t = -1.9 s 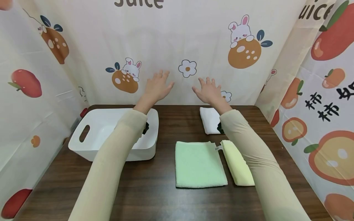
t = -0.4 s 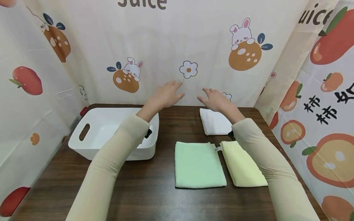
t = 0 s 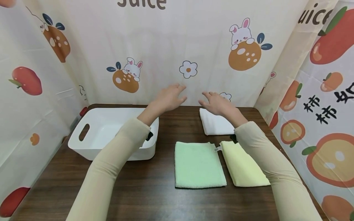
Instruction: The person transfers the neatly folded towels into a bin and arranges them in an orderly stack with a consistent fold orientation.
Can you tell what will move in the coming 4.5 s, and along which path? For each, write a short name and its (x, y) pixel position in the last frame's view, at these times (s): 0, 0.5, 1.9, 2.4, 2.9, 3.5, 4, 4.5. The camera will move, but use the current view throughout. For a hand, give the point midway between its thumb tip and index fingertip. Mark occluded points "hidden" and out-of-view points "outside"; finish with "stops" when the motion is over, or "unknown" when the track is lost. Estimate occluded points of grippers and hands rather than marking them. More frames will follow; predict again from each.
left hand: (186, 91) (190, 98) (196, 118) (194, 131) (189, 136) (184, 148) (180, 156) (180, 156)
right hand: (202, 96) (203, 101) (208, 120) (207, 131) (207, 138) (214, 153) (216, 157) (215, 158)

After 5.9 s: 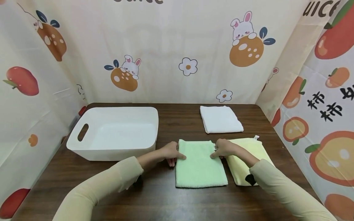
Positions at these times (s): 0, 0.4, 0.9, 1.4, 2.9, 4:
folded light green towel: (199, 164) (199, 163) (199, 164) (200, 162) (197, 143) (191, 127)
left hand: (182, 160) (184, 155) (185, 156) (186, 156) (185, 133) (178, 115)
right hand: (216, 157) (216, 157) (216, 157) (211, 149) (212, 132) (207, 116)

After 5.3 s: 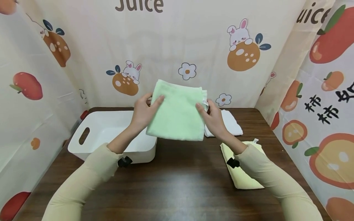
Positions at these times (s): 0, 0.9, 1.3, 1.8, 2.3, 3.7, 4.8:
folded light green towel: (178, 112) (165, 99) (160, 97) (152, 97) (144, 100) (126, 110) (119, 118)
left hand: (162, 96) (147, 85) (140, 82) (135, 82) (128, 86) (113, 97) (111, 105)
right hand: (199, 104) (184, 89) (179, 85) (170, 88) (162, 93) (143, 105) (135, 108)

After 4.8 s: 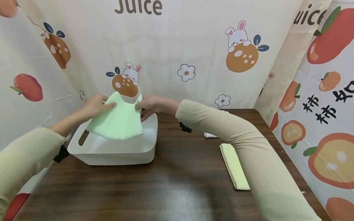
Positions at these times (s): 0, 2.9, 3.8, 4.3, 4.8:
folded light green towel: (118, 119) (115, 136) (117, 139) (118, 140) (123, 142)
left hand: (111, 106) (110, 129) (111, 134) (112, 133) (111, 131)
right hand: (134, 109) (127, 133) (127, 135) (127, 134) (130, 129)

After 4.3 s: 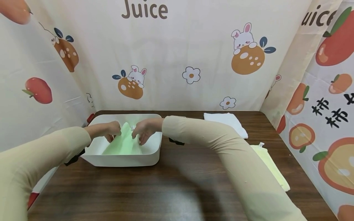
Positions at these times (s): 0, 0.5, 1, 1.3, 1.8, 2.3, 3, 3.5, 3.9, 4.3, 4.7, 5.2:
left hand: (117, 135) (117, 132) (127, 125) (131, 120) (135, 114) (140, 111) (157, 105) (164, 100) (171, 100) (179, 101) (188, 102) (199, 102)
right hand: (132, 136) (136, 131) (137, 121) (142, 112) (147, 113) (154, 109) (177, 98) (190, 95) (194, 96) (200, 97) (206, 97) (215, 98)

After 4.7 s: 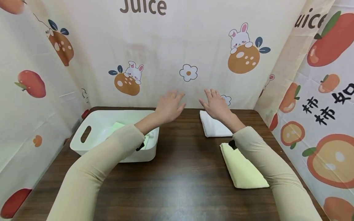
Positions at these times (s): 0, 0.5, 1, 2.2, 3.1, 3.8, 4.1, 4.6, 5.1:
left hand: (185, 99) (196, 99) (202, 98) (207, 110) (208, 117) (209, 118) (207, 117) (211, 116) (208, 119)
right hand: (203, 94) (211, 96) (219, 97) (226, 108) (228, 117) stops

